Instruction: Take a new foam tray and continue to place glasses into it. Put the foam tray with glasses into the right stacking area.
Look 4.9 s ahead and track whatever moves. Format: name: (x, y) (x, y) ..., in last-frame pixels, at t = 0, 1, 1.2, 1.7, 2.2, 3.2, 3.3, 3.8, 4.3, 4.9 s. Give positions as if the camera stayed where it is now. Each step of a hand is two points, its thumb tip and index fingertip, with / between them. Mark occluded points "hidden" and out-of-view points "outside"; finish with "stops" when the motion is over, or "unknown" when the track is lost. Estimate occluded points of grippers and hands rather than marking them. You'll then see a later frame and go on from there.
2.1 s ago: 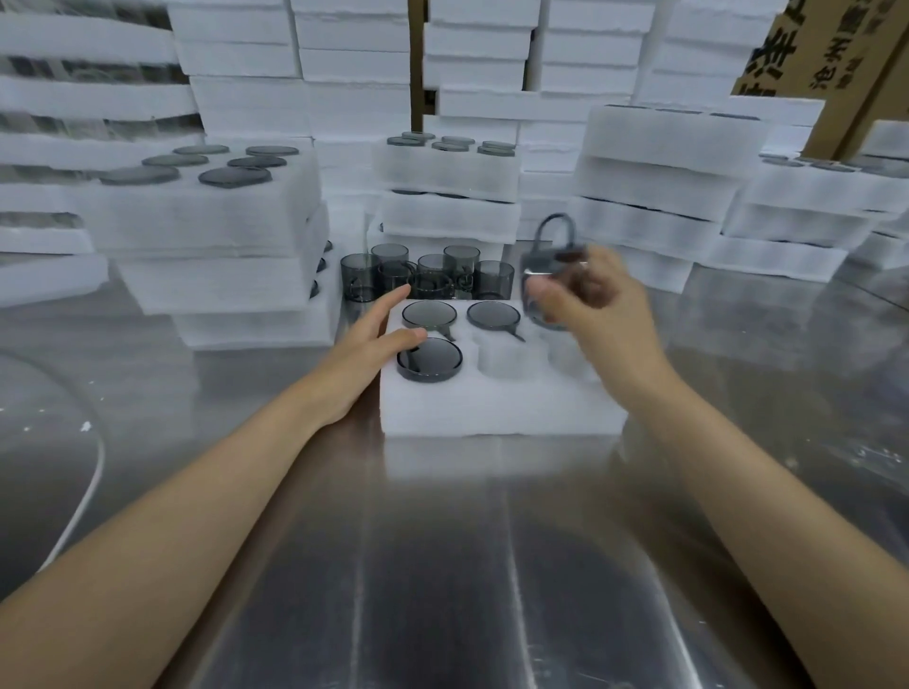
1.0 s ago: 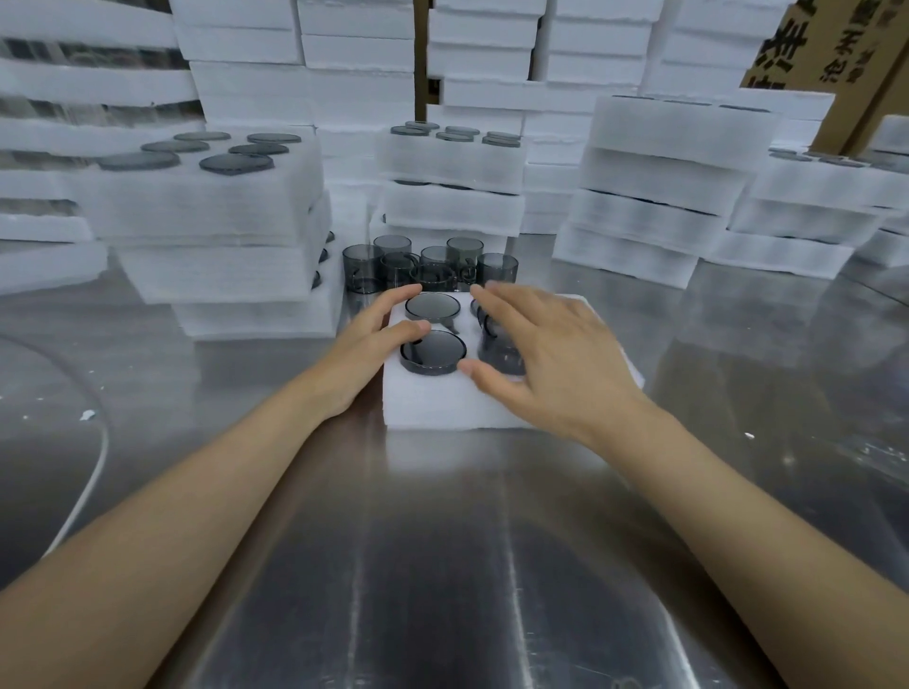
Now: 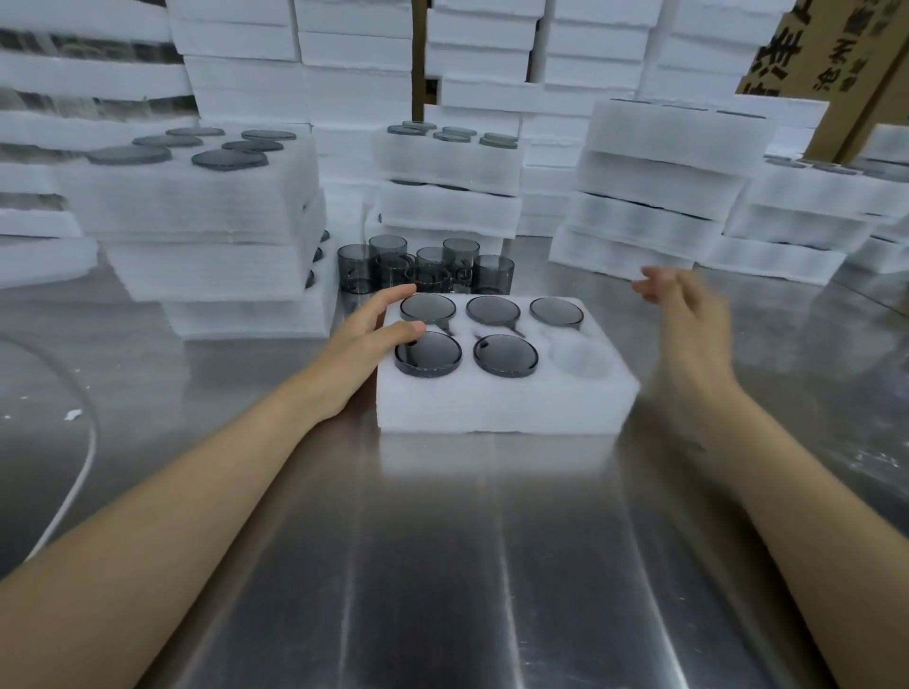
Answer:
white foam tray: (503, 367) (503, 367) (503, 367) (503, 367) (503, 367) (496, 364) (499, 364) (603, 321) (588, 287) (587, 276)
smoky glass mug: (506, 355) (506, 355) (506, 355) (506, 355) (506, 355) (506, 355) (504, 353) (609, 308) (588, 274) (587, 264)
smoky glass mug: (491, 276) (533, 277) (588, 279) (618, 277) (582, 323) (571, 352) (578, 350) (673, 323) (638, 286) (634, 275)
left hand: (426, 327)/(426, 285) (423, 327)/(419, 278) (425, 328)/(420, 280) (416, 315)/(409, 276) (407, 320)/(394, 278) (409, 314)/(403, 275) (396, 302)/(394, 272) (385, 298)/(397, 278) (387, 302)/(395, 278) (388, 307)/(378, 276)
right hand: (657, 275)/(635, 270) (548, 280)/(542, 286) (576, 298)/(599, 295) (600, 276)/(624, 287) (539, 339)/(548, 281) (537, 407)/(519, 320) (545, 409)/(530, 339) (630, 358)/(646, 313) (607, 312)/(625, 284) (616, 288)/(627, 271)

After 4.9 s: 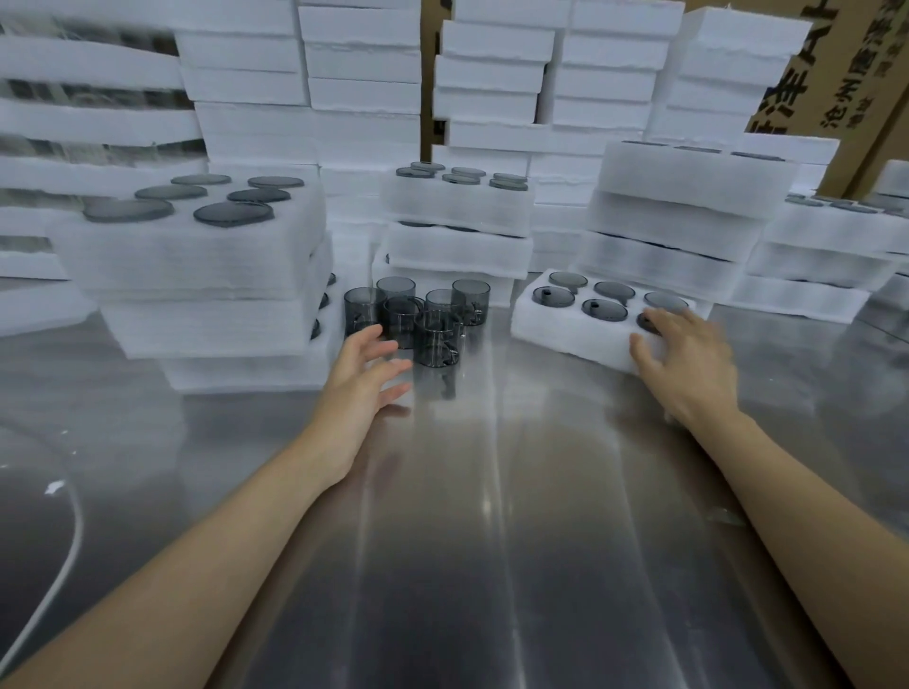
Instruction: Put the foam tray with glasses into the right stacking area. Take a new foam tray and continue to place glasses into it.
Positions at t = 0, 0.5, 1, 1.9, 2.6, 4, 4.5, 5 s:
white foam tray: hidden hidden hidden (324, 69) (496, 416) (503, 417) stops
smoky glass mug: (438, 341) (438, 341) (438, 341) (438, 341) hidden (447, 311) (425, 337) (421, 354)
left hand: (397, 359)/(386, 326) (380, 358)/(354, 324) (380, 361)/(351, 319) (388, 353)/(374, 319) (391, 347)/(389, 327) (398, 375)/(410, 324) stops
right hand: (636, 335)/(647, 316) (381, 227)/(363, 219) (363, 272)/(349, 264) (414, 148)/(405, 115) (668, 337)/(623, 319) (461, 288)/(484, 331) (434, 316)/(422, 319) (417, 352)/(419, 357)

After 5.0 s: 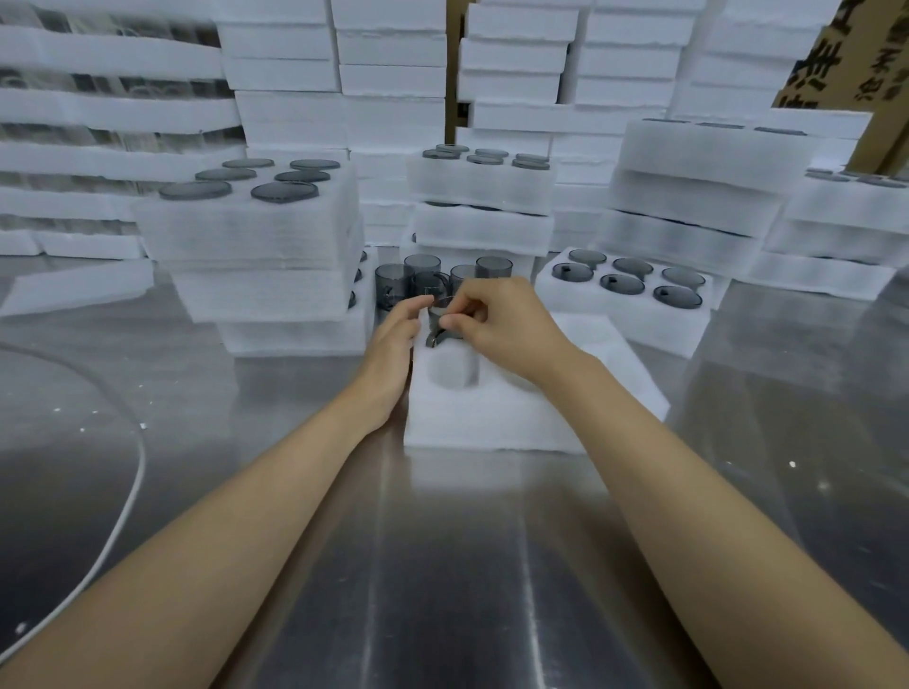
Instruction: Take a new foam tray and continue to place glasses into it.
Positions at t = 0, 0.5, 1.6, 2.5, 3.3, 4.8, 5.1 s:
smoky glass mug: (464, 277) (464, 277) (464, 277) (508, 293) (516, 323) stops
smoky glass mug: (493, 271) (493, 271) (493, 271) (493, 271) (493, 271) (487, 279) (492, 248)
left hand: (416, 324)/(437, 296) (436, 305)/(453, 294) (425, 328)/(451, 298) (427, 327)/(450, 299) (428, 326)/(454, 299) (426, 330)/(454, 302) (425, 333)/(454, 303)
right hand: (445, 319)/(447, 323) (443, 328)/(443, 337) (500, 285)/(486, 290) (506, 296)/(513, 307) (496, 325)/(490, 303) (490, 291)/(480, 259) (497, 256)/(497, 262)

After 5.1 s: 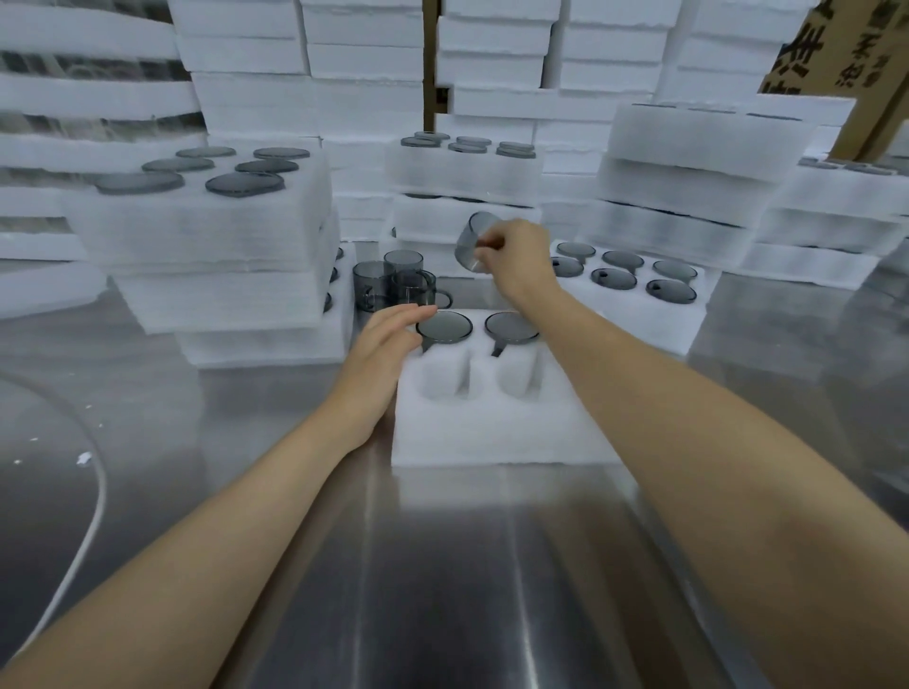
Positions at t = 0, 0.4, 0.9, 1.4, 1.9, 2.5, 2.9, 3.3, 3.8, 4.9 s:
smoky glass mug: (479, 243) (588, 277) (589, 290) (579, 314) (575, 326) stops
smoky glass mug: (416, 290) (416, 290) (416, 290) (416, 290) (416, 290) (416, 290) (416, 290) (417, 287) (453, 274) (453, 362)
left hand: (409, 337)/(440, 304) (413, 332)/(443, 304) (413, 332)/(443, 303) (413, 333)/(440, 304) (414, 334)/(441, 304) (413, 334)/(440, 303) (411, 331)/(436, 305) (410, 334)/(437, 308) (434, 339)/(424, 290) (413, 338)/(408, 287)
right hand: (484, 252)/(483, 257) (583, 239)/(587, 249) (596, 266)/(590, 244) (563, 308)/(552, 278) (569, 336)/(548, 309) (575, 336)/(547, 314) (435, 255)/(411, 246) (427, 302)/(437, 308) (451, 256)/(468, 288) (474, 374)/(427, 326)

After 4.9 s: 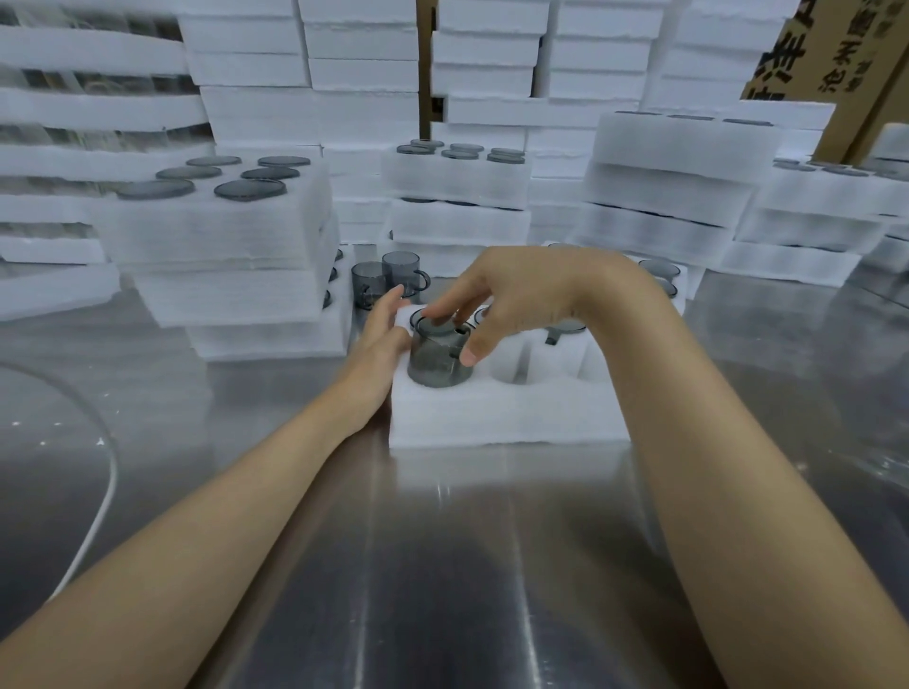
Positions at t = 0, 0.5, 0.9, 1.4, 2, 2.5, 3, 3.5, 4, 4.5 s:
smoky glass mug: (369, 284) (369, 284) (369, 284) (369, 284) (369, 284) (369, 285) (426, 221) (540, 291) (526, 336) (516, 352)
left hand: (406, 331)/(402, 284) (407, 326)/(409, 290) (414, 328)/(413, 292) (415, 330)/(412, 291) (425, 332)/(424, 304) (442, 337)/(429, 293) (439, 340)/(428, 295) stops
right hand: (459, 361)/(417, 318) (457, 374)/(413, 335) (434, 382)/(413, 351) (439, 382)/(455, 338) (448, 375)/(444, 372) (392, 280)/(382, 270) (442, 248)/(438, 251) (555, 275)/(566, 291) (533, 309)/(509, 304) (511, 332)/(491, 331)

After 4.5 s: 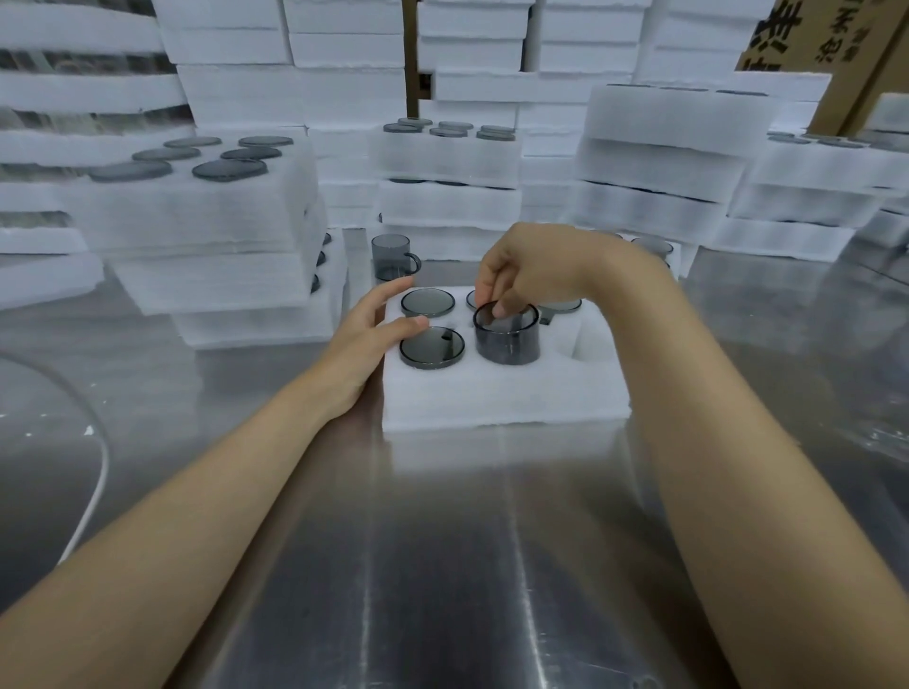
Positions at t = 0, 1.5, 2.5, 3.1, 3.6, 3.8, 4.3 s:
smoky glass mug: (392, 257) (391, 258) (569, 271) (567, 292) (588, 323) (588, 327) hidden
right hand: (502, 313)/(481, 312) (413, 265)/(416, 258) (545, 239)/(594, 274) (590, 298)/(610, 302) (615, 307)/(609, 314) (611, 299)/(615, 307) (485, 283)/(499, 259)

